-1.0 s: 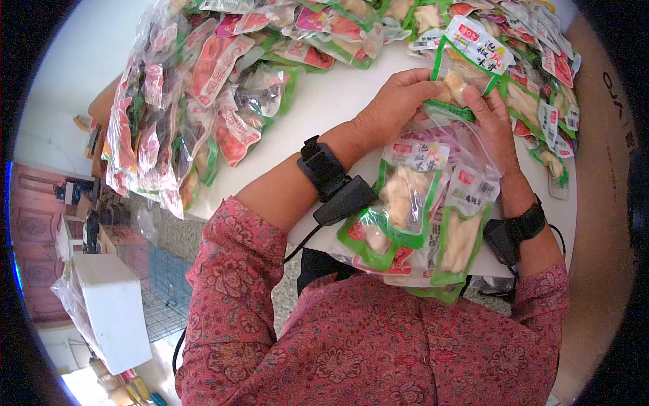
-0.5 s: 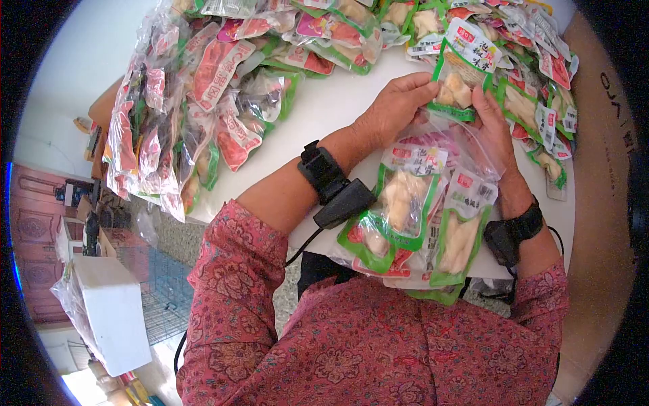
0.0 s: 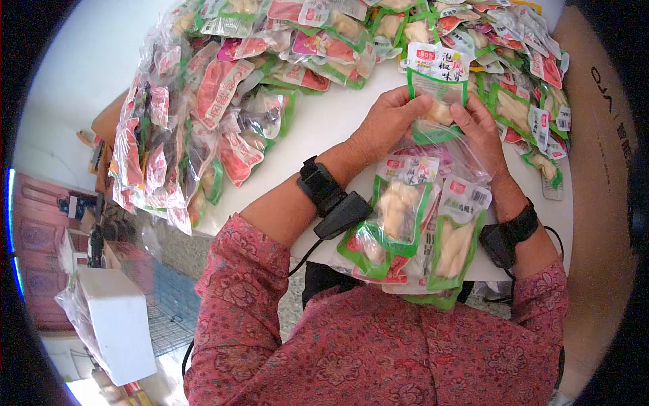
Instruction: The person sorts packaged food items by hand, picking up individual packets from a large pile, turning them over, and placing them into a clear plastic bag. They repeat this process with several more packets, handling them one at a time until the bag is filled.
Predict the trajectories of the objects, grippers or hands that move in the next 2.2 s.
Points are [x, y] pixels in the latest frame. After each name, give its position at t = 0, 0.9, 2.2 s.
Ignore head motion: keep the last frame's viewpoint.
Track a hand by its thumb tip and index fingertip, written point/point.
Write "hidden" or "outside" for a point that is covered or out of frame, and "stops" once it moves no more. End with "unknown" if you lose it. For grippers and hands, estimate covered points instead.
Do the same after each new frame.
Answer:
left hand: [431, 99]/[435, 103] [429, 100]/[435, 96] [447, 112]/[443, 91]

